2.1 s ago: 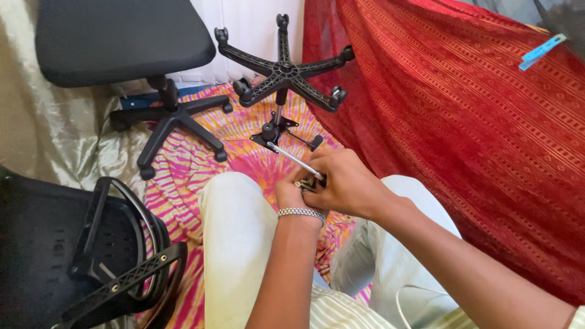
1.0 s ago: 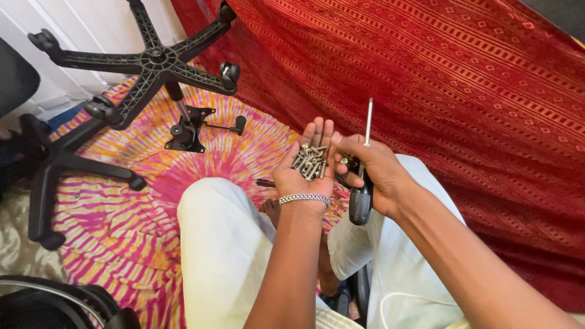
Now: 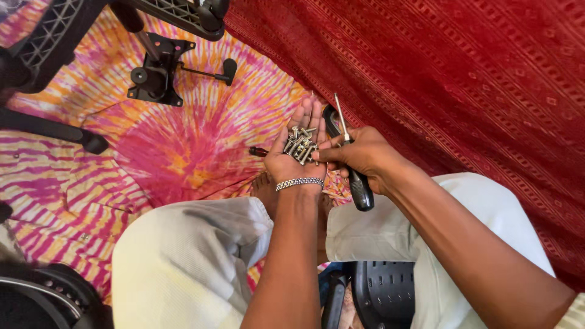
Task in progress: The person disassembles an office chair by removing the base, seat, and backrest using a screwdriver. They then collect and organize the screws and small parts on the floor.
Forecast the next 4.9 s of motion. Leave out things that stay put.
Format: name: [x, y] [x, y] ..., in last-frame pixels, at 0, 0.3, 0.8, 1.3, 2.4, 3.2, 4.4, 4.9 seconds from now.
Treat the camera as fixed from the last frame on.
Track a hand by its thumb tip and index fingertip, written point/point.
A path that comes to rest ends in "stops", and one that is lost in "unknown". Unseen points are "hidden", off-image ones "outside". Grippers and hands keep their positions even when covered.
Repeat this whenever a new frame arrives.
black-handled screwdriver: [351, 154] [331, 141] [312, 144] [308, 142] [316, 134] [321, 134] [319, 149] [329, 142]
handful of metal screws: [301, 144] [290, 132] [288, 141] [292, 135] [290, 141] [295, 140] hidden hidden
left hand: [282, 126]/[300, 107] [276, 117]/[288, 104] [279, 134]/[287, 128] [284, 133]/[294, 134] [283, 133]/[292, 124] [291, 130]/[296, 129] [301, 144]/[294, 151] [300, 138]/[303, 146]
right hand: [317, 154]/[325, 152] [315, 132]/[313, 136] [305, 136]/[302, 141] [302, 132]/[299, 138] [306, 130]/[302, 131] [309, 131]/[309, 128] [303, 147]/[303, 146] [310, 146]/[311, 143]

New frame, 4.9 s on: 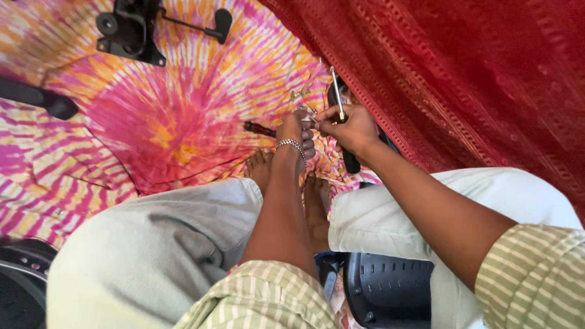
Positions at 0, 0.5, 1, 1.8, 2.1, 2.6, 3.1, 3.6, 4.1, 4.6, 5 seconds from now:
black-handled screwdriver: [343, 122] [405, 170] hidden hidden hidden hidden hidden hidden hidden outside outside
handful of metal screws: hidden [303, 159] outside hidden hidden hidden hidden hidden hidden hidden hidden
left hand: [304, 113]/[307, 124] [282, 127]/[317, 102] outside unknown
right hand: [317, 126]/[318, 122] [347, 174]/[340, 152] unknown

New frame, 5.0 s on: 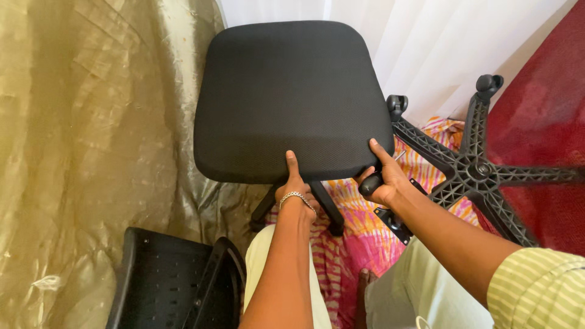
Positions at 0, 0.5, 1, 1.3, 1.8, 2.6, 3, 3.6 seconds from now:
black-handled screwdriver: [384, 171] [389, 172] [426, 194] [488, 201] outside hidden outside outside
black chair seat cushion: [292, 102] [300, 111] [326, 147] [373, 155] [502, 131] outside outside outside
left hand: [286, 150]/[295, 187] [287, 154]/[291, 189] [302, 177]/[306, 217] [323, 177]/[337, 224] [367, 166]/[357, 190] [387, 156]/[414, 137] [299, 268]/[322, 257] [418, 237]/[358, 237]
right hand: [372, 140]/[361, 151] [375, 145]/[375, 150] [407, 166]/[409, 172] [460, 169]/[455, 170] outside unknown

